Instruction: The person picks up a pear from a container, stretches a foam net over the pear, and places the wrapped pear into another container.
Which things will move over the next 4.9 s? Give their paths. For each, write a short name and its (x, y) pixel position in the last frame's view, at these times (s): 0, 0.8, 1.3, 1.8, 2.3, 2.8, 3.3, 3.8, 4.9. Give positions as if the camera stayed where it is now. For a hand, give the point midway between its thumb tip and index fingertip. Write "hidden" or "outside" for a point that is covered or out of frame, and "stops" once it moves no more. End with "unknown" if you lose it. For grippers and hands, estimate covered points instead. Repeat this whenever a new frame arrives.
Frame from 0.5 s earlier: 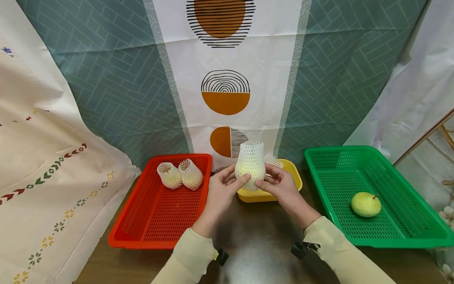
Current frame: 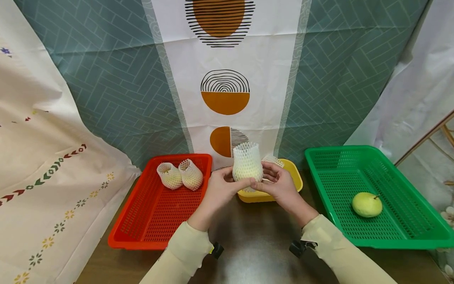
pear wrapped in white foam net: (248, 166) (234, 167) (215, 167) (190, 165) (181, 166) (172, 163) (177, 164) (184, 174) (189, 187)
left hand: (247, 174) (237, 174) (217, 172) (190, 168) (178, 168) (173, 167) (175, 165) (180, 176) (187, 193)
right hand: (254, 172) (241, 175) (234, 176) (220, 187) (204, 197) (198, 200) stops

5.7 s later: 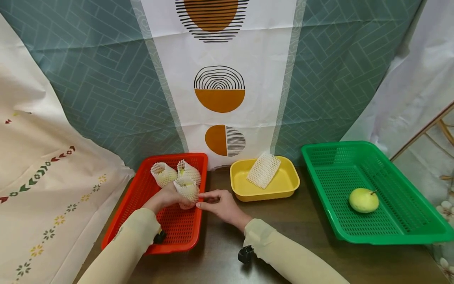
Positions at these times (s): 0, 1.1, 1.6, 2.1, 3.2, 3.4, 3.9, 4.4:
left hand: (187, 196) (179, 170) (197, 159) (216, 173) (289, 175) (305, 181) (323, 193) (328, 200)
right hand: (196, 200) (202, 193) (220, 179) (236, 182) (335, 136) (347, 139) (352, 153) (344, 173)

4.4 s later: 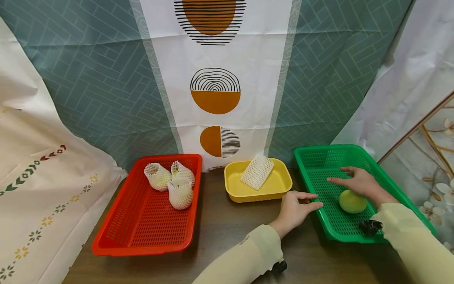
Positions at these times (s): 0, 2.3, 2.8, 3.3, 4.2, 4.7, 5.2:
yellow-green pear: (353, 202) (340, 200) (336, 184) (307, 175) (263, 187) (259, 189) (253, 200)
left hand: (319, 201) (319, 200) (318, 200) (291, 192) (233, 180) (234, 184) (244, 199)
right hand: (334, 175) (337, 201) (331, 183) (304, 173) (257, 186) (251, 190) (248, 201)

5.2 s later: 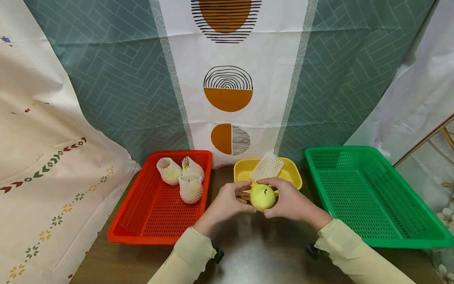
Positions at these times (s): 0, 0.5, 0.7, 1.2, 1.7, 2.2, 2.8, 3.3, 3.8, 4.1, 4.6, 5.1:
yellow-green pear: (262, 197) (260, 203) (261, 206) (262, 212) stops
left hand: (253, 196) (255, 206) (256, 209) (257, 217) (258, 218) (258, 218) (253, 205) (242, 167) (238, 168) (237, 172) stops
right hand: (257, 199) (257, 204) (258, 208) (258, 214) (260, 216) (260, 215) (264, 212) (274, 189) (270, 169) (268, 169) (263, 174) (262, 180)

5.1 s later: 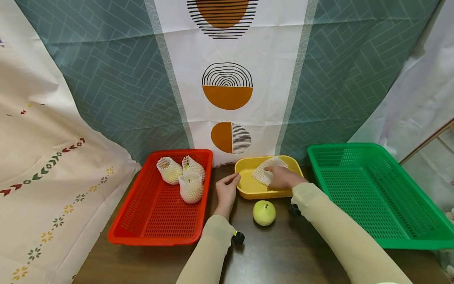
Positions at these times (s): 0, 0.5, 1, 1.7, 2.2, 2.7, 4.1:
white foam net sleeve: (267, 171) (267, 171) (268, 171) (261, 174) (259, 170) (255, 160) (249, 166)
left hand: (237, 174) (237, 174) (237, 174) (237, 174) (237, 175) (240, 164) (244, 162)
right hand: (264, 179) (269, 183) (269, 184) (263, 173) (261, 166) (260, 158) (253, 167)

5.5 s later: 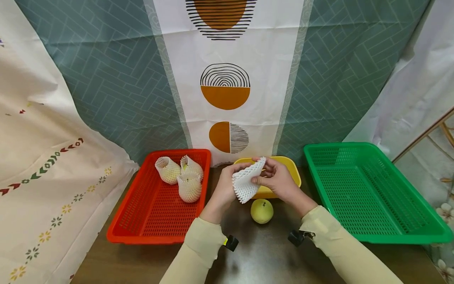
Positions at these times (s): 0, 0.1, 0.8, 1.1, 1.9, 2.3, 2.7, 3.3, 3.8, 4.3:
white foam net sleeve: (247, 181) (247, 181) (251, 175) (256, 169) (263, 197) (263, 202) stops
left hand: (252, 170) (252, 170) (250, 172) (247, 171) (256, 197) (256, 200) (252, 203) (248, 206) (258, 207) (262, 213)
right hand: (250, 169) (250, 170) (257, 171) (263, 170) (269, 199) (270, 203) (272, 205) (274, 207) (265, 206) (260, 210)

